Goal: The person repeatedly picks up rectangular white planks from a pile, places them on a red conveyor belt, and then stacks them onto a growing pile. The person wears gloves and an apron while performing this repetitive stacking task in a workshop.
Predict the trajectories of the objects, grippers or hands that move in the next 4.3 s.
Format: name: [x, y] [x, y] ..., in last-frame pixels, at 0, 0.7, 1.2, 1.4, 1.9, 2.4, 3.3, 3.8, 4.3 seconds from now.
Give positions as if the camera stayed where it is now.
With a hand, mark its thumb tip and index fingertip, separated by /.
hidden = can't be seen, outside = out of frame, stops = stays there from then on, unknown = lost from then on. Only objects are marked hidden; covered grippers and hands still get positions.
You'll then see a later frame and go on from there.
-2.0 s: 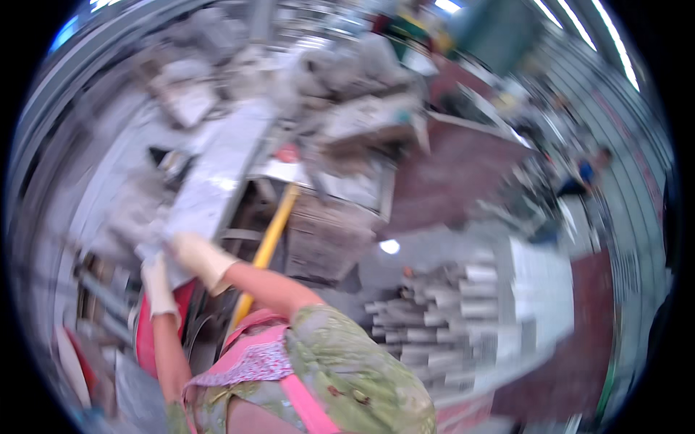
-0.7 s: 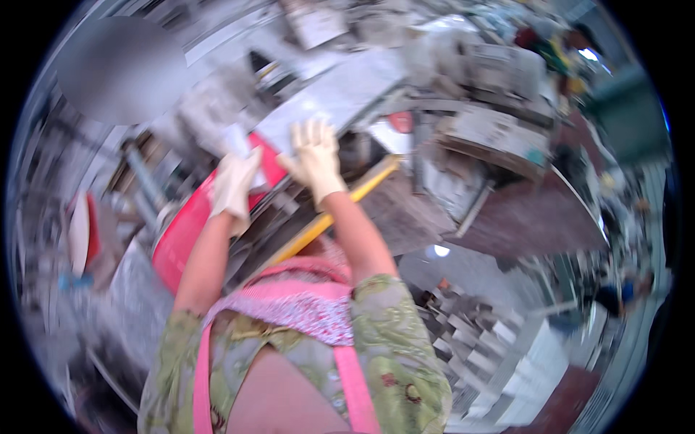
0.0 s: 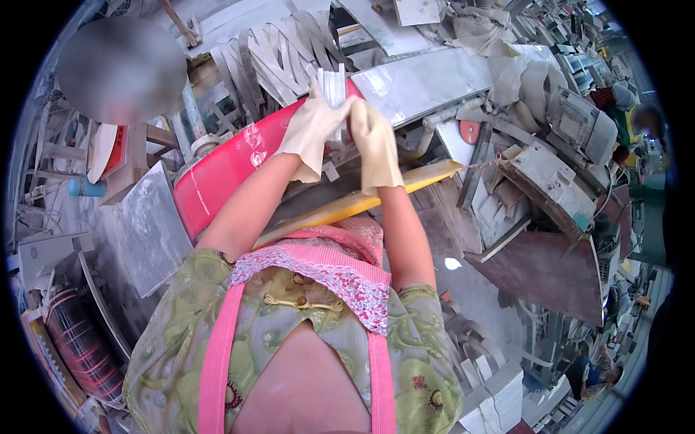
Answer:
stack of white marble tiles: [329, 95] [336, 97] [334, 101] [337, 101] [331, 101] [327, 102] [323, 110] [321, 106] [333, 101]
white marble tile: hidden [439, 76] [439, 76] [439, 76] [421, 85] [404, 82] hidden hidden hidden
white marble tile: hidden hidden hidden hidden hidden [473, 69] [441, 73] [367, 107] hidden
left hand: [353, 103]/[310, 80] [357, 97]/[314, 75] [353, 101]/[310, 75] [357, 101]/[315, 76] [350, 103]/[305, 75] [347, 102]/[302, 74] [340, 109]/[295, 75] [338, 105]/[294, 73] [353, 109]/[302, 71]
right hand: [358, 104]/[353, 107] [372, 103]/[360, 108] [388, 108]/[407, 85] [408, 88]/[410, 93] [386, 97]/[401, 79] [418, 83]/[408, 89] [424, 88]/[442, 78] [376, 102]/[367, 114] [323, 133]/[357, 116]

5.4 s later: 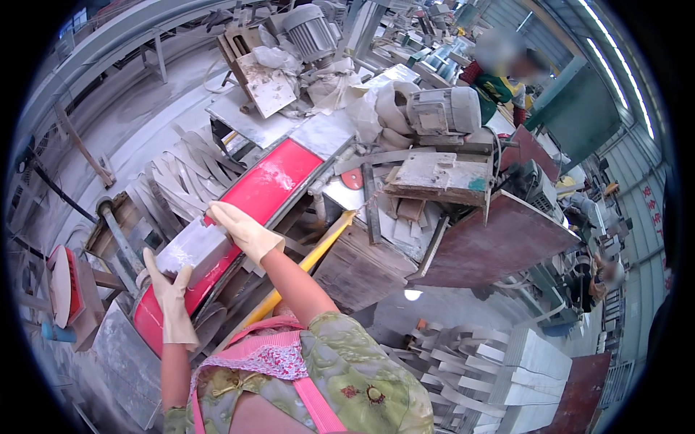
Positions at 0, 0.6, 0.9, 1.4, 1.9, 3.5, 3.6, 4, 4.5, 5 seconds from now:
stack of white marble tiles: [192, 251] [189, 257] [190, 253] [195, 249] [210, 234] [197, 242] [197, 243] [196, 243] [194, 247] [193, 248]
left hand: [187, 269]/[151, 249] [168, 268]/[152, 258] [196, 268]/[158, 226] [206, 279]/[173, 229] [224, 250]/[209, 220] [210, 264]/[190, 240] [208, 268]/[188, 243] [208, 266]/[189, 244] [207, 270]/[186, 247] [204, 273]/[182, 247]
right hand: [219, 211]/[212, 206] [199, 230]/[198, 217] [200, 231]/[196, 218] [195, 236]/[194, 220] [211, 230]/[205, 215] unknown

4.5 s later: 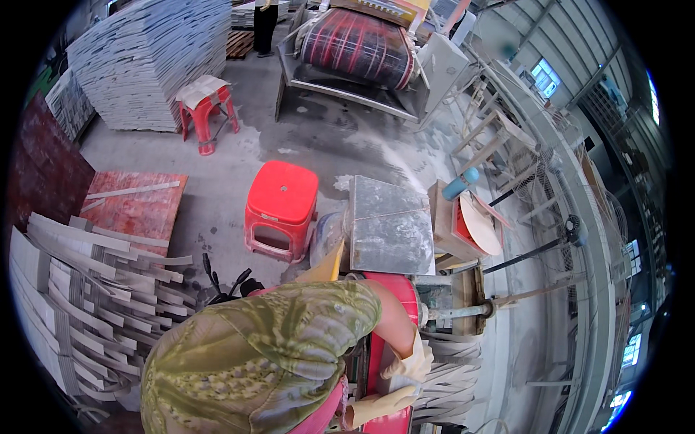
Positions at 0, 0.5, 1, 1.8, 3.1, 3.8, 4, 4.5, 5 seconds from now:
stack of white marble tiles: [404, 380] [404, 379] [404, 377] [404, 375] [403, 366] [405, 362] [405, 362] [403, 353] [404, 352]
left hand: [381, 375]/[409, 372] [383, 371]/[413, 371] [382, 369]/[414, 369] [382, 367]/[414, 367] [383, 359]/[415, 360] [383, 354]/[417, 355] [382, 354]/[424, 355] [381, 348]/[415, 348] [382, 344]/[414, 346]

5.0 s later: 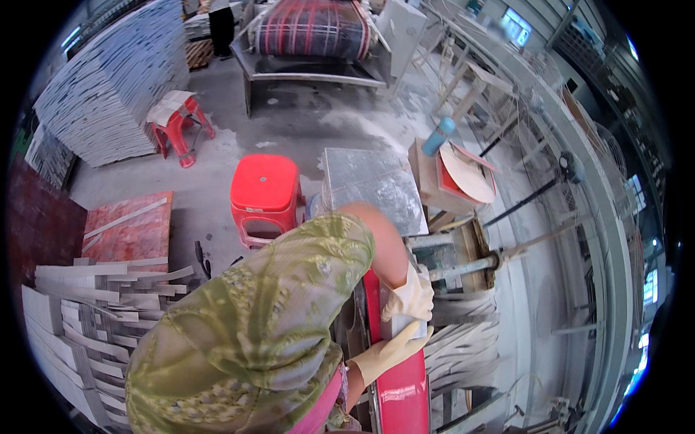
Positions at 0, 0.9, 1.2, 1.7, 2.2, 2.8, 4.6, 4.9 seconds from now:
stack of white marble tiles: [408, 320] [412, 308] [409, 297] [206, 348] [57, 313] [58, 312] [62, 321] [62, 321]
left hand: [384, 315]/[418, 312] [400, 311]/[441, 314] [400, 306]/[423, 314] [197, 329]/[211, 371] [75, 320]/[53, 329] [74, 320]/[54, 312] [72, 356]/[66, 362] [73, 357]/[66, 363]

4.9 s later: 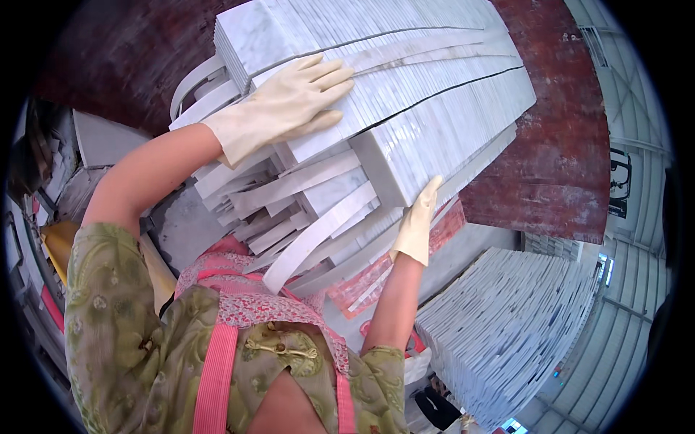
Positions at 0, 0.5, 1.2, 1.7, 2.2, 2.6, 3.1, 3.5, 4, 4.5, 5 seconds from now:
left hand: [333, 114]/[350, 84] [343, 113]/[353, 83] [339, 111]/[357, 86] [269, 196]/[264, 169] [290, 189]/[278, 193] [291, 200]/[285, 196] [285, 196]/[279, 192] [280, 208]/[288, 189] [414, 148]/[428, 113] [362, 104]/[372, 76] [307, 151]/[320, 124]
right hand: [445, 178]/[434, 169] [402, 112]/[425, 97] [425, 194]/[443, 177] [303, 213]/[345, 187] [306, 202]/[348, 178] [305, 200]/[344, 176] [302, 199]/[341, 175] [284, 193]/[324, 171] [295, 226]/[311, 206] [338, 258]/[335, 254] [409, 271]/[405, 251]

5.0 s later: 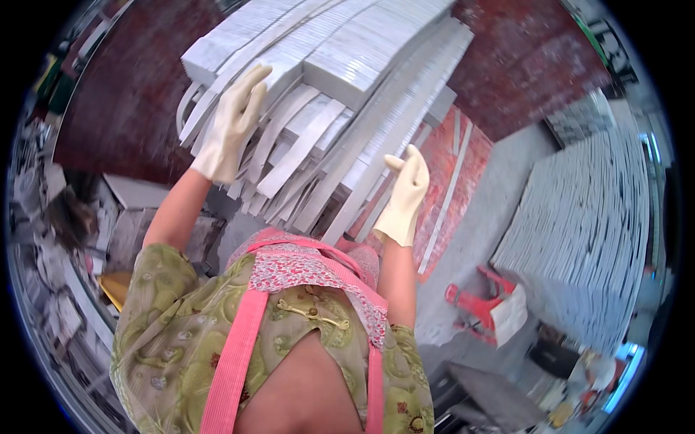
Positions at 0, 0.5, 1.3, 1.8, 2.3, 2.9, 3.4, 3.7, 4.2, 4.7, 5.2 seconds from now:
left hand: [260, 87]/[264, 72] [173, 237]/[175, 229] [198, 263]/[203, 260] [197, 269]/[203, 274] [128, 329]/[128, 330] [145, 358]/[143, 362] [143, 362]/[148, 364] [150, 367]/[147, 373] [155, 372]/[155, 377] [149, 365]/[149, 370] [143, 365]/[144, 367]
right hand: [414, 157]/[406, 148] [397, 79]/[393, 83] [336, 54]/[349, 36] [331, 63]/[337, 42] [198, 202]/[196, 182] [149, 305]/[149, 297] [128, 302]/[131, 299] [119, 290]/[126, 290] [120, 296]/[131, 299] [117, 320]/[130, 318] [125, 351]/[114, 341]

